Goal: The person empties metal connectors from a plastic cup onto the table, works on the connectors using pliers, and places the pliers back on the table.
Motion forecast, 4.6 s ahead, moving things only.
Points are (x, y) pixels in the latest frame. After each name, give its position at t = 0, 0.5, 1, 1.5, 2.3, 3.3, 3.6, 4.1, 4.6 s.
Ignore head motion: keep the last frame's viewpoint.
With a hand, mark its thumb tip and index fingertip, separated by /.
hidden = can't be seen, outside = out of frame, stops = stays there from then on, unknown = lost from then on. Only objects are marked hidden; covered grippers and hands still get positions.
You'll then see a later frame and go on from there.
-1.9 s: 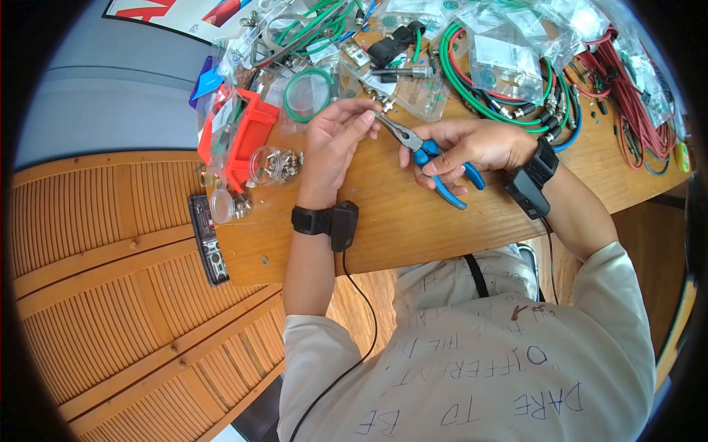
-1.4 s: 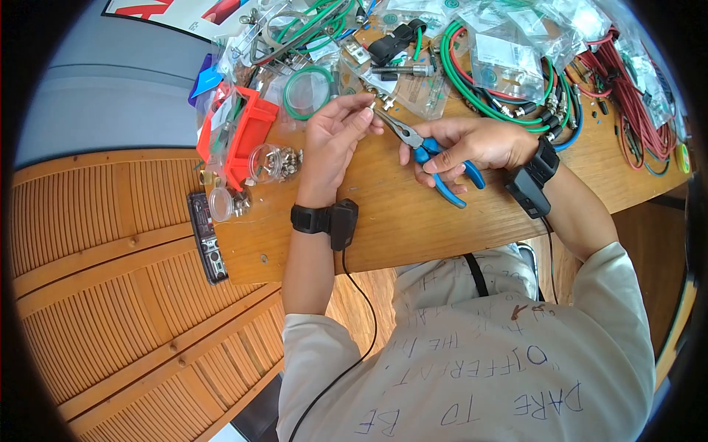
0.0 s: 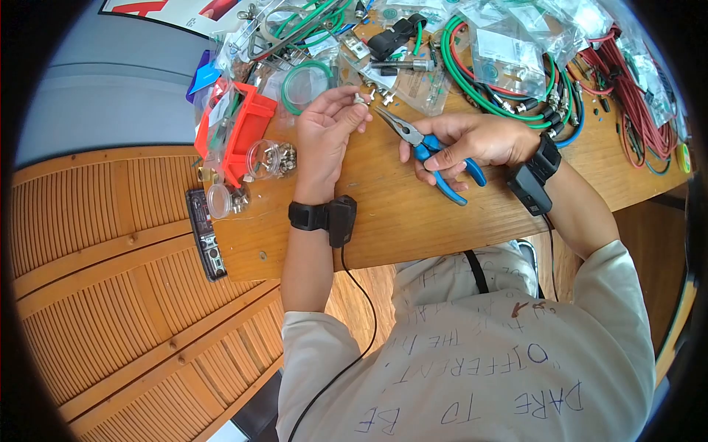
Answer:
left hand: (358, 107)/(358, 88) (368, 114)/(360, 94) (374, 116)/(363, 95) stops

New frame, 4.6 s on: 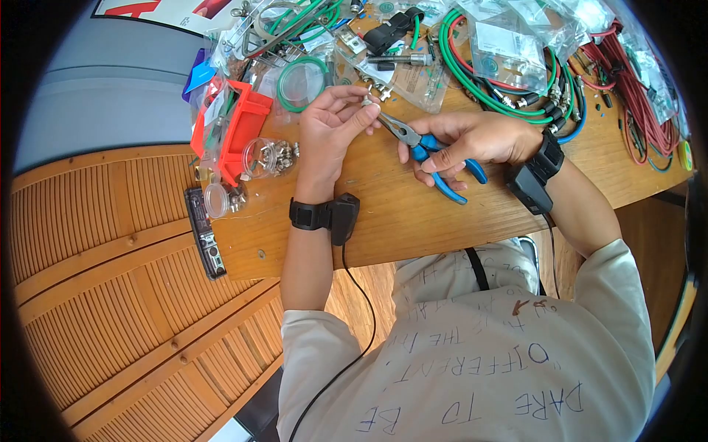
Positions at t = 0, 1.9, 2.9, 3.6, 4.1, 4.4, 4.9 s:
left hand: (371, 108)/(366, 90) (371, 108)/(367, 90) (371, 108)/(367, 90) (359, 104)/(357, 84) (355, 102)/(355, 80) (357, 102)/(358, 87) (367, 106)/(367, 97)

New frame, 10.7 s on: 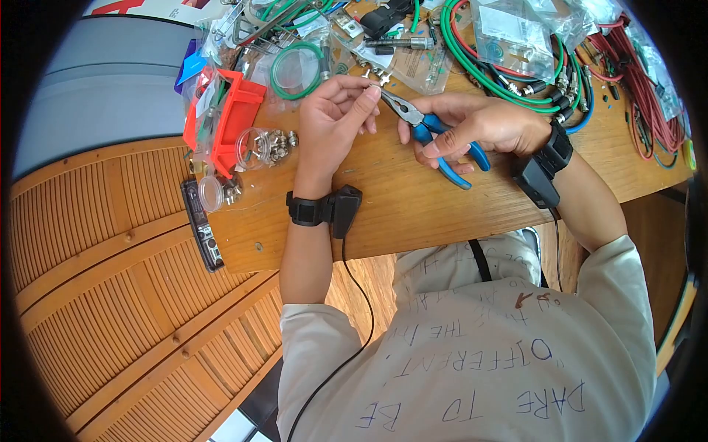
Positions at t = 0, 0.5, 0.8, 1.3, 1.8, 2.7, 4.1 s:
small metal connector: hidden (374, 87) (375, 87) (377, 87) (352, 81) (328, 76) (237, 156)

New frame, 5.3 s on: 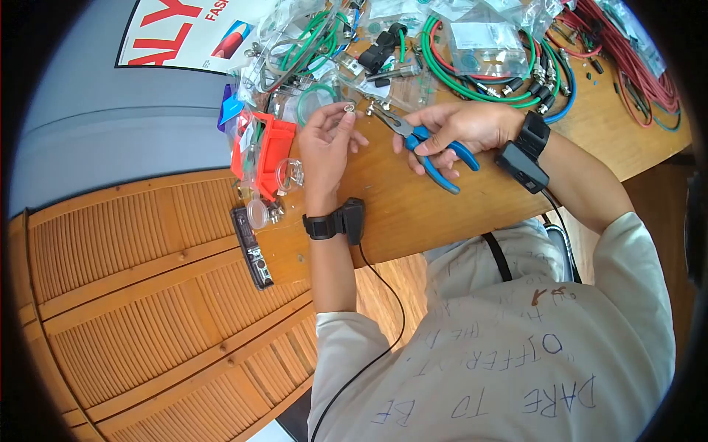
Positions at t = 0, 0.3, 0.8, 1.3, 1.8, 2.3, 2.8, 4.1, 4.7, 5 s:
small metal connector: (350, 107) (364, 115) (364, 120) (348, 117) (362, 119) (353, 119) (364, 119) (362, 119) stops
left hand: (353, 114)/(352, 109) (353, 115)/(365, 105) (362, 119)/(373, 109) (345, 116)/(356, 103) (358, 119)/(369, 101) (347, 118)/(351, 102) (359, 119)/(367, 111) (358, 117)/(372, 115) (364, 122)/(368, 112) (367, 124)/(368, 116)
right hand: (418, 153)/(400, 151) (421, 162)/(401, 161) (420, 164)/(406, 166) (420, 163)/(404, 163) (420, 167)/(405, 168) (419, 161)/(403, 162) stops

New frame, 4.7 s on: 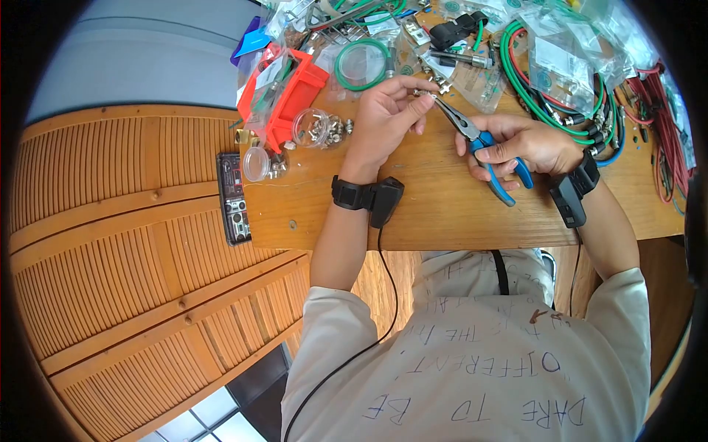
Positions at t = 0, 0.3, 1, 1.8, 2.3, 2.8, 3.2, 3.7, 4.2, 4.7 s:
blue-handled needle-nose pliers: (479, 140) (478, 139) (479, 119) (495, 117) (491, 122) (488, 131) (485, 134) (486, 129) (485, 138) (484, 140)
small metal connector: (425, 94) (423, 96) (337, 104) (391, 84) (422, 75) (422, 87) (424, 88) (426, 86) (429, 88) (433, 95)
left hand: (431, 96)/(435, 87) (431, 99)/(433, 91) (351, 107)/(341, 101) (428, 94)/(421, 77) (428, 82)/(423, 72) (414, 87)/(426, 78) (414, 83)/(428, 80) (415, 81)/(429, 81) (419, 81)/(433, 83) (423, 84)/(437, 87)
right hand: (477, 158)/(463, 155) (475, 154)/(464, 153) (480, 123)/(461, 125) (492, 120)/(462, 121) (492, 133)/(463, 125) (491, 158)/(445, 128) (497, 161)/(446, 125) (497, 166)/(448, 125) (491, 172)/(448, 140) (491, 173)/(447, 143)

